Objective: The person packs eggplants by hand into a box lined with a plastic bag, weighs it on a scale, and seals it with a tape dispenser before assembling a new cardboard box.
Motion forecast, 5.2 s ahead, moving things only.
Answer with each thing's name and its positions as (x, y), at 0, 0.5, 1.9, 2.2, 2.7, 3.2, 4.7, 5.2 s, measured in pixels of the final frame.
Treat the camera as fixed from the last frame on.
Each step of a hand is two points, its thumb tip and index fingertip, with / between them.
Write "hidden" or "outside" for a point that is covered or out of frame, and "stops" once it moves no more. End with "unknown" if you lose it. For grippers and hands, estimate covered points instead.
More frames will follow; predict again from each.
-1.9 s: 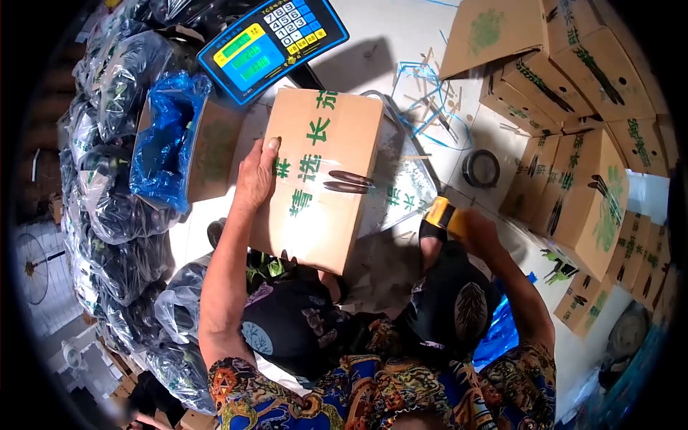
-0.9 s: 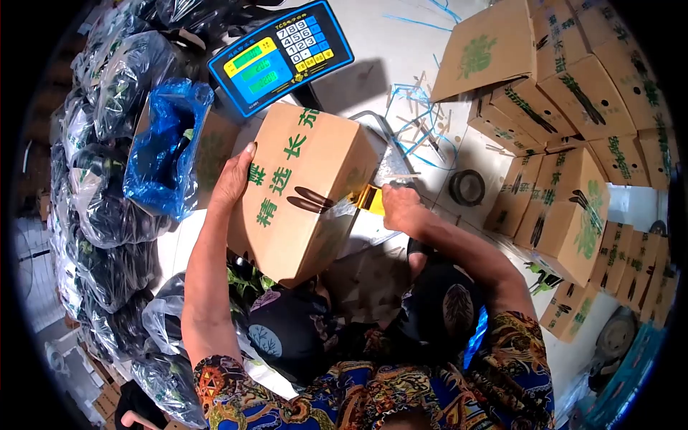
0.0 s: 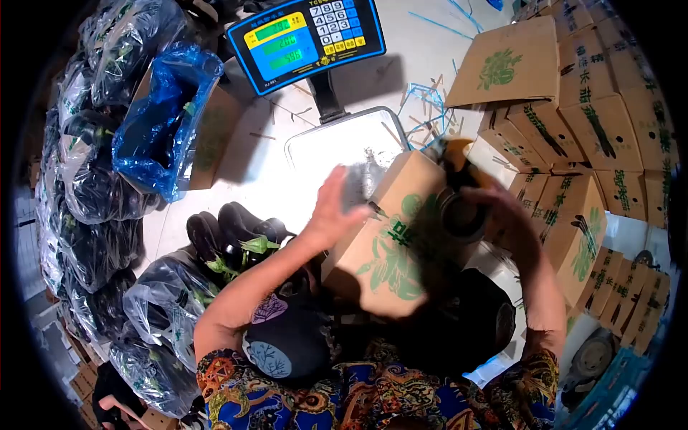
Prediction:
taped cardboard box with green lettering: (398, 236) (354, 231) (368, 206) (368, 206) (368, 206) (368, 206) (353, 208) (407, 209)
yellow tape dispenser: (460, 188) (419, 179) (408, 196) (397, 202) (381, 204) (378, 194) (380, 200) (498, 230)
left hand: (365, 208)/(345, 168) (287, 229)/(303, 235) (374, 170)/(377, 191) (241, 154)/(239, 173) (244, 169)/(244, 187) (318, 180)/(318, 189) (350, 144)/(331, 119) (349, 145)/(329, 120)
right hand: (466, 186)/(457, 170) (423, 186)/(405, 167) (415, 227)/(441, 189) (422, 235)/(440, 196) (412, 227)/(426, 197) (404, 224)/(409, 193) (406, 225)/(417, 190) (498, 246)/(515, 223)

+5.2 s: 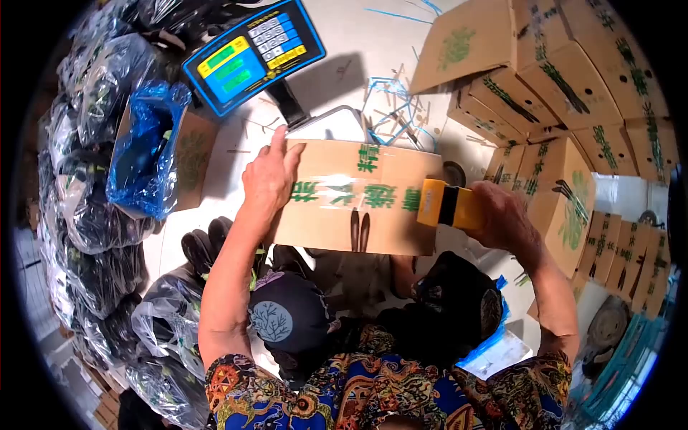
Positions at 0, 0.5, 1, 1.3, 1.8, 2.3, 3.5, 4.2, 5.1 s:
taped cardboard box with green lettering: (349, 198) (373, 199) (376, 202) (378, 199) (373, 206) (374, 208) (367, 214) (381, 217) (625, 245)
yellow tape dispenser: (451, 205) (453, 216) (459, 223) (452, 226) (423, 229) (431, 245) (449, 248) stops
left hand: (300, 148)/(281, 128) (297, 149)/(283, 131) (297, 146)/(286, 129) (297, 146)/(288, 129) (295, 144)/(287, 130) (295, 142)/(289, 131) (269, 152)/(298, 146) (282, 184)/(294, 182) (637, 145)/(609, 140)
right hand: (463, 222)/(476, 196) (451, 233)/(464, 204) (459, 239)/(468, 213) (455, 242)/(464, 222) (425, 242)/(437, 223) (437, 257)/(449, 240) (445, 201)/(425, 192) (444, 200)/(426, 192) (566, 291)/(557, 280)

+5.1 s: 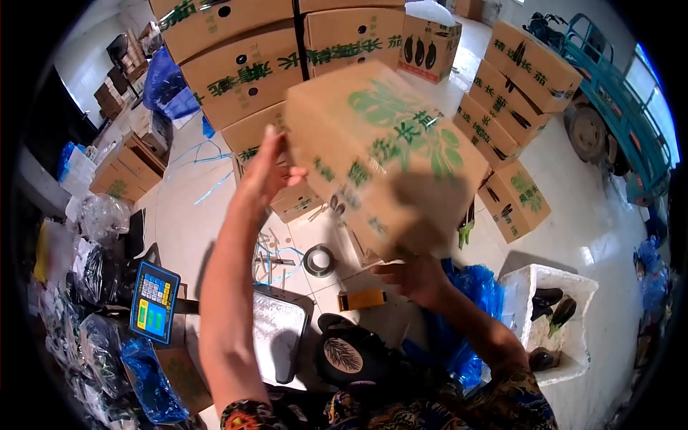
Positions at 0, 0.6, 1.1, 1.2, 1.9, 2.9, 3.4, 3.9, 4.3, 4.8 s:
taped cardboard box with green lettering: (382, 159) (383, 159) (398, 155) (398, 155) (389, 149) stops
foldable cardboard box with green logo: (240, 177) (240, 177) (240, 177) (240, 177) (230, 165) (200, 191) (196, 329) (226, 352) (246, 334) (239, 381)
left hand: (271, 126)/(293, 137) (322, 170)/(342, 167) (332, 161)/(355, 157) (339, 160)/(360, 163) (248, 195)/(230, 179) (169, 208)/(168, 207) (146, 374)/(145, 365) (142, 347)/(140, 340) (159, 346)/(145, 334) (168, 382)/(151, 360)
right hand: (413, 244)/(389, 253) (453, 175)/(444, 165) (466, 163)/(452, 158) (464, 168)/(455, 162) (400, 324)/(401, 321) (376, 308)/(379, 307) (227, 290)/(178, 251) (223, 380)/(222, 368) (229, 340)/(235, 335) (197, 362)/(201, 357)

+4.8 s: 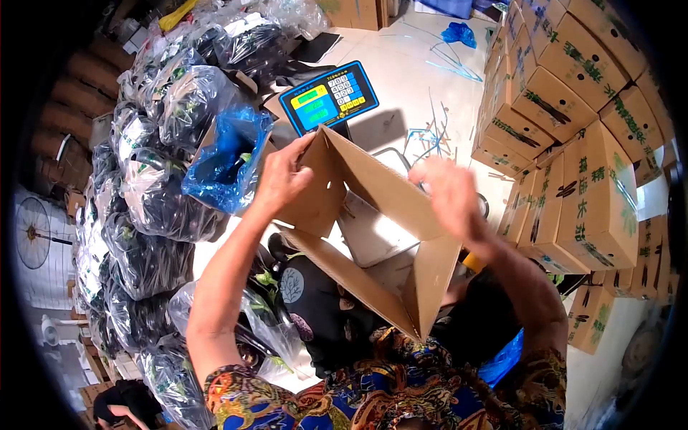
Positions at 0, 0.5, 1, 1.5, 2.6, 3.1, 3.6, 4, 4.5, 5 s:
yellow tape dispenser: (474, 261) (474, 261) (474, 261) (474, 261) (474, 261) (474, 261) (472, 264) (538, 194) (408, 176) (403, 179)
foldable cardboard box with green logo: (371, 231) (385, 216) (390, 213) (397, 207) (392, 209) (399, 213) (400, 213) (399, 209) (389, 213) (392, 213)
left hand: (304, 168)/(313, 133) (330, 193)/(341, 143) (355, 208)/(361, 176) (325, 150)/(320, 139) (350, 157)/(355, 152) (348, 152)/(349, 150) (352, 153)/(351, 153) (351, 153)/(351, 152) (348, 156)/(349, 154) (355, 158)/(376, 174)
right hand: (417, 182)/(418, 182) (452, 185)/(436, 171) (385, 212)/(386, 169) (374, 215)/(365, 190) (441, 189)/(457, 167) (452, 183)/(452, 163) (471, 275)/(481, 265) (529, 208)/(536, 191) (419, 203)/(419, 168) (409, 206)/(407, 161)

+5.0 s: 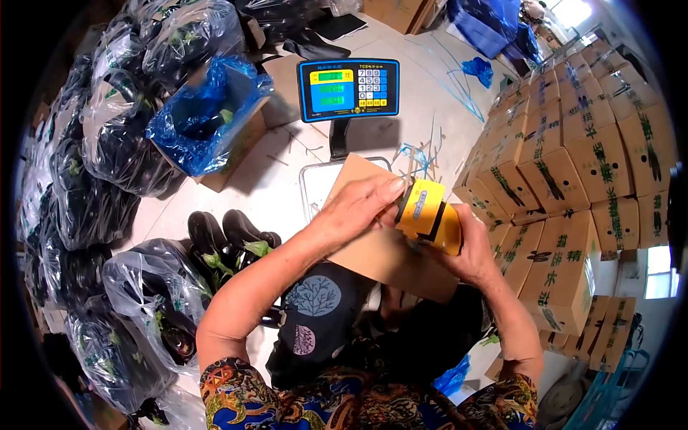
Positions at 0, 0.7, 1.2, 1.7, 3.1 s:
yellow tape dispenser: (428, 217) (429, 224) (437, 220) (404, 217) (402, 218)
left hand: (398, 182)/(404, 203) (391, 109)/(383, 103) (407, 199)/(407, 208) (358, 186)/(353, 196) (319, 186)/(318, 182)
right hand: (424, 246)/(439, 200) (423, 252)/(444, 212) (425, 248)/(447, 207) (413, 251)/(431, 206) (409, 241)/(425, 207)

